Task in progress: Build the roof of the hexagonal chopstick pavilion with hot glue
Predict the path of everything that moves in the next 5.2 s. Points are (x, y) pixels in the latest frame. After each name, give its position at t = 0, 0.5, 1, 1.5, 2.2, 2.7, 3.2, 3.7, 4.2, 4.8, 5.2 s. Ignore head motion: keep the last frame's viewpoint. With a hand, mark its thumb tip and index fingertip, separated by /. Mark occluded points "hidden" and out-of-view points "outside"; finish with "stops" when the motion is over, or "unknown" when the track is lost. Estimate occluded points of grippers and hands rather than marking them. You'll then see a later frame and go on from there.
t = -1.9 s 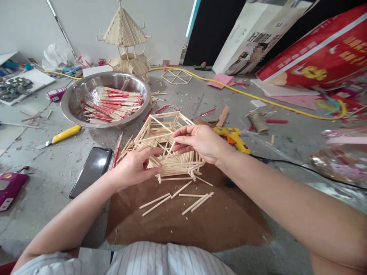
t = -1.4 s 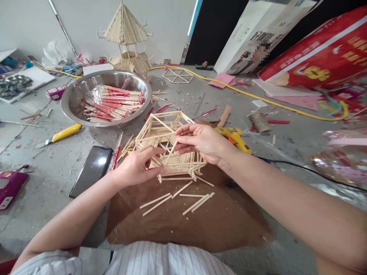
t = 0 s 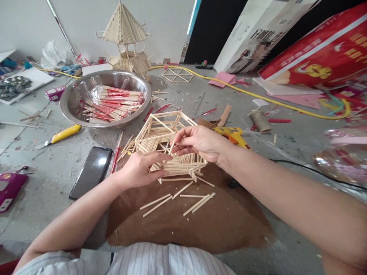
right hand: (176, 143)/(177, 142) (176, 144)/(176, 142) (175, 148)/(170, 146) (180, 150)/(169, 146) stops

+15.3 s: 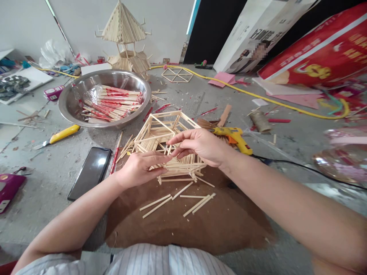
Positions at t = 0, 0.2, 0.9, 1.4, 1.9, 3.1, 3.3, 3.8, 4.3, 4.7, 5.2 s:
left hand: (164, 171)/(172, 161) (164, 171)/(172, 160) (164, 171)/(173, 159) (164, 172)/(173, 155) (165, 171)/(172, 161) (164, 172)/(171, 161) (164, 172)/(172, 161) (163, 172)/(171, 160) (163, 172)/(170, 159) (164, 172)/(171, 158) (162, 194)/(168, 154)
right hand: (179, 148)/(169, 144) (179, 148)/(169, 144) (179, 149)/(170, 144) (179, 148)/(171, 146) (178, 150)/(169, 146) (179, 149)/(170, 145) (180, 149)/(171, 145) (182, 149)/(179, 148) (180, 149)/(179, 147) (182, 148)/(181, 148) (219, 140)/(217, 140)

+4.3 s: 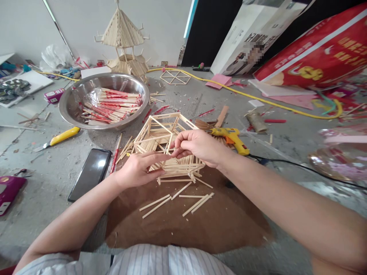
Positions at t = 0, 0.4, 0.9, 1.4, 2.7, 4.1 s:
left hand: (162, 172)/(169, 160) (163, 172)/(169, 159) (161, 194)/(167, 154) (141, 163)/(142, 156) (139, 165)/(138, 156) (153, 196)/(153, 198)
right hand: (178, 149)/(177, 148) (180, 148)/(179, 148) (215, 140)/(214, 140) (214, 162)/(212, 152) (193, 188)/(186, 180) (191, 190)/(185, 188)

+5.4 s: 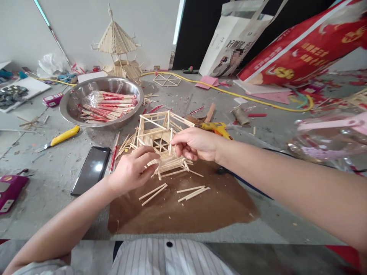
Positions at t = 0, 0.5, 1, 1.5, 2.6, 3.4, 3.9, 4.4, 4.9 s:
short wooden stick: (171, 141) (165, 146) (197, 174) (194, 180) stops
short wooden stick: (196, 173) (196, 173) (196, 173) (193, 171) (170, 144) (178, 122) (178, 124) stops
left hand: (154, 166)/(160, 159) (154, 167)/(160, 159) (148, 166)/(154, 163) (147, 166)/(153, 162) (153, 162)/(159, 154) (156, 137)/(159, 132) (158, 134)/(158, 131) (154, 128)/(153, 127) (140, 132)/(143, 132)
right hand: (171, 145)/(175, 148) (166, 149)/(170, 152) (200, 176)/(202, 181) (197, 171)/(200, 174) (171, 150)/(175, 153) (176, 127)/(176, 127) (175, 128)/(175, 128) (175, 129)/(176, 129) (176, 130)/(177, 130)

